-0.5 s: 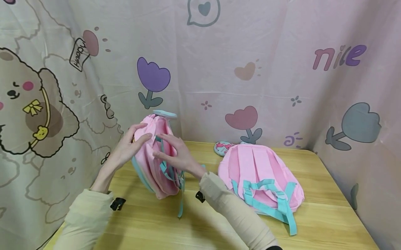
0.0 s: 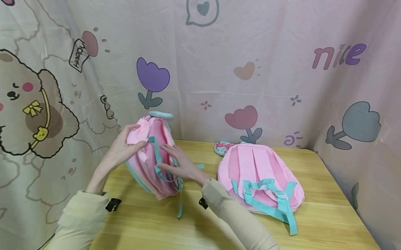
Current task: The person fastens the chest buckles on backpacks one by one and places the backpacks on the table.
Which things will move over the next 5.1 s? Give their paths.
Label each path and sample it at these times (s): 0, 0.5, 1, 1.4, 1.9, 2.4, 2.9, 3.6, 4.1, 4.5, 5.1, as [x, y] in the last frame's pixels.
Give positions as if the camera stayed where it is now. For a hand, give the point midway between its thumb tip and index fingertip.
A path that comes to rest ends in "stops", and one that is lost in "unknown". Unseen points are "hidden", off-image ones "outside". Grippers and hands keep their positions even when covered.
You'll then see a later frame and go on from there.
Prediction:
pink backpack with teal straps and light blue ears: [154, 158] [152, 158] [151, 159] [152, 159] [156, 162] [161, 167] [167, 173] stops
left hand: [136, 134] [131, 133] [127, 136] [124, 140] [122, 146] [125, 154] [130, 168] [146, 165] [167, 167] [170, 174] [170, 173]
right hand: [153, 156] [160, 166] [168, 173] [174, 175] [181, 176] [185, 176] [190, 175] [188, 179] stops

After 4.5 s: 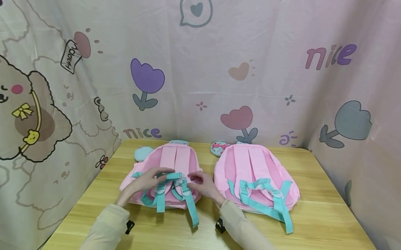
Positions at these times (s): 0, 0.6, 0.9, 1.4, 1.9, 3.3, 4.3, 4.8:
left hand: [166, 175] [166, 175] [163, 176] [156, 173] [150, 173] [157, 182] stops
right hand: [183, 182] [183, 182] [182, 182] [173, 183] [167, 186] [171, 188] stops

